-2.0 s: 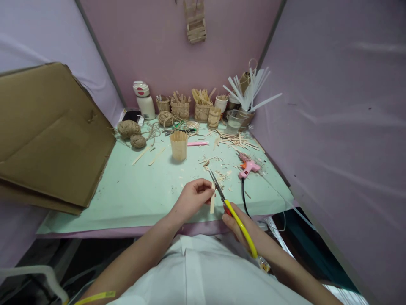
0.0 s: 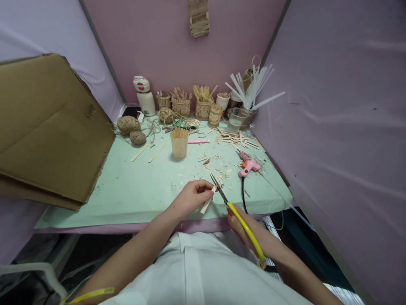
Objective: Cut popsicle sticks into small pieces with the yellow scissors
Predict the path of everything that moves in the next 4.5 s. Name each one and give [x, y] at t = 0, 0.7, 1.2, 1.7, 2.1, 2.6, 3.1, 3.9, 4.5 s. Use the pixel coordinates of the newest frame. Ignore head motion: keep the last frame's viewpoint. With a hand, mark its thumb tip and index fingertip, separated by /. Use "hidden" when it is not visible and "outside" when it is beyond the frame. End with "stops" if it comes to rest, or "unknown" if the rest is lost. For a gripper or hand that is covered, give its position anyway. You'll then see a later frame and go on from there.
yellow-handled scissors: [232, 208] [231, 208] [234, 204] [225, 202] [218, 201] [206, 193] [197, 191] stops
wooden popsicle stick: [208, 201] [208, 201] [205, 193] [191, 189] [167, 187] [176, 184] [180, 185] stops
left hand: [214, 194]/[216, 192] [213, 195]/[217, 194] [211, 185]/[212, 185] [193, 177]/[191, 181] [169, 181]/[166, 181] [178, 179]/[176, 180] [183, 179]/[181, 179] stops

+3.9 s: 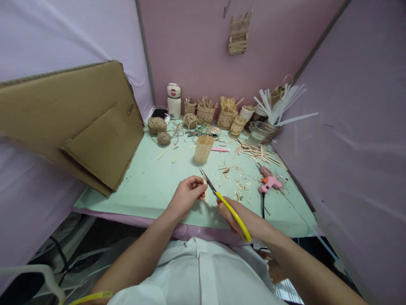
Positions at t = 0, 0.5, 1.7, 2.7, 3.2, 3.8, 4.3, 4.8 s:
yellow-handled scissors: [221, 198] [221, 198] hidden [235, 195] [253, 211] stops
wooden popsicle stick: [206, 190] [206, 190] [204, 192] [188, 187] [229, 193] [238, 193] stops
left hand: [210, 185]/[207, 185] [210, 185]/[206, 186] [207, 183]/[205, 187] [190, 179]/[188, 184] [231, 188]/[230, 188] [240, 192]/[241, 191] stops

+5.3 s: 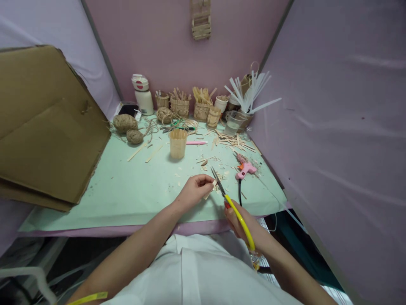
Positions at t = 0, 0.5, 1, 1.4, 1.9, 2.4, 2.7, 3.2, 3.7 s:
yellow-handled scissors: [229, 201] [233, 204] [236, 207] [240, 205] [247, 177] [239, 181] [231, 203] [228, 204] [227, 203]
wooden popsicle stick: [211, 187] [212, 186] [213, 187] [214, 186] [219, 191] [213, 195] stops
left hand: [215, 185]/[216, 185] [213, 185]/[215, 186] [216, 186]/[216, 188] [217, 187]/[217, 188] [219, 191]/[220, 192] [220, 188]/[217, 191] [217, 184]/[214, 187] stops
right hand: [224, 206]/[227, 217] [229, 211]/[231, 221] [230, 216]/[236, 223] [232, 214]/[238, 220] [223, 187]/[224, 186] [226, 188]/[231, 192] [223, 213]/[229, 218] [220, 211]/[225, 217] [219, 210]/[225, 218]

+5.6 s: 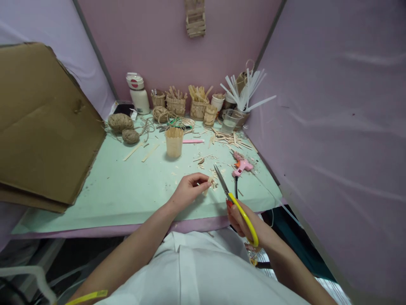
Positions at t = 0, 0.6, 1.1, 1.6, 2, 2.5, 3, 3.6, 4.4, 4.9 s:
yellow-handled scissors: [232, 198] [235, 188] [233, 169] [231, 170] [203, 197] [192, 196] stops
wooden popsicle stick: [207, 186] [207, 182] [210, 185] [202, 189] [178, 187] [173, 187] [173, 188] stops
left hand: [213, 183]/[213, 183] [211, 181]/[206, 178] [212, 186]/[209, 185] [202, 188]/[201, 189] [180, 182]/[178, 185] [175, 182]/[173, 184] [175, 182]/[174, 184] [176, 183]/[174, 186] stops
right hand: [229, 202]/[230, 218] [224, 197]/[230, 202] [213, 178]/[224, 175] [213, 180]/[218, 182] [196, 208]/[206, 214] [183, 208]/[196, 213] [182, 206]/[194, 212] [182, 206]/[195, 213] stops

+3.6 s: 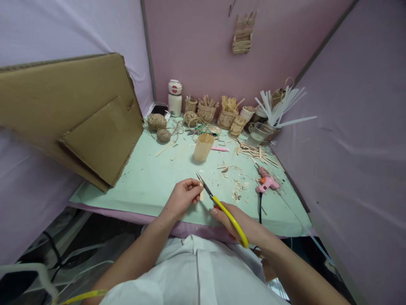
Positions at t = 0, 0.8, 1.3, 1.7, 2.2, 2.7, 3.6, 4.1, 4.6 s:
yellow-handled scissors: [217, 202] [218, 203] [217, 202] [219, 201] [249, 199] [261, 192] [257, 209] [257, 210] [261, 216]
wooden popsicle stick: [202, 191] [202, 193] [201, 192] [199, 191] [197, 185] [240, 188] [244, 190] [243, 192] [245, 194]
left hand: [206, 185]/[202, 188] [207, 187]/[203, 191] [207, 186]/[202, 190] [204, 186]/[200, 189] [203, 182]/[199, 184] [244, 188]/[241, 191] [249, 189]/[246, 192] [250, 190]/[247, 193] [250, 194]/[246, 197]
right hand: [209, 209]/[219, 219] [210, 208]/[222, 220] [208, 206]/[221, 219] [211, 206]/[223, 220] [244, 207]/[249, 220] [249, 198]/[253, 205] [251, 213]/[252, 225] [249, 213]/[252, 227] [255, 221]/[255, 231]

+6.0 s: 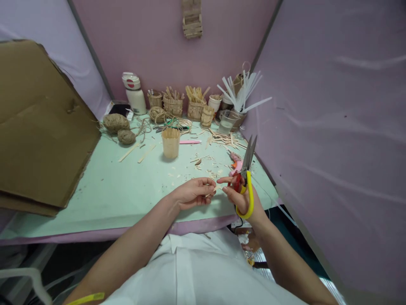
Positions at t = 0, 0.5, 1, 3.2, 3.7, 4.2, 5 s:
yellow-handled scissors: [245, 175] [243, 171] hidden hidden [224, 199] stops
wooden popsicle stick: [214, 189] [219, 185] [210, 178] stops
left hand: [218, 189]/[216, 187] [220, 186]/[220, 189] [214, 179]/[211, 180] [214, 183]/[212, 183] stops

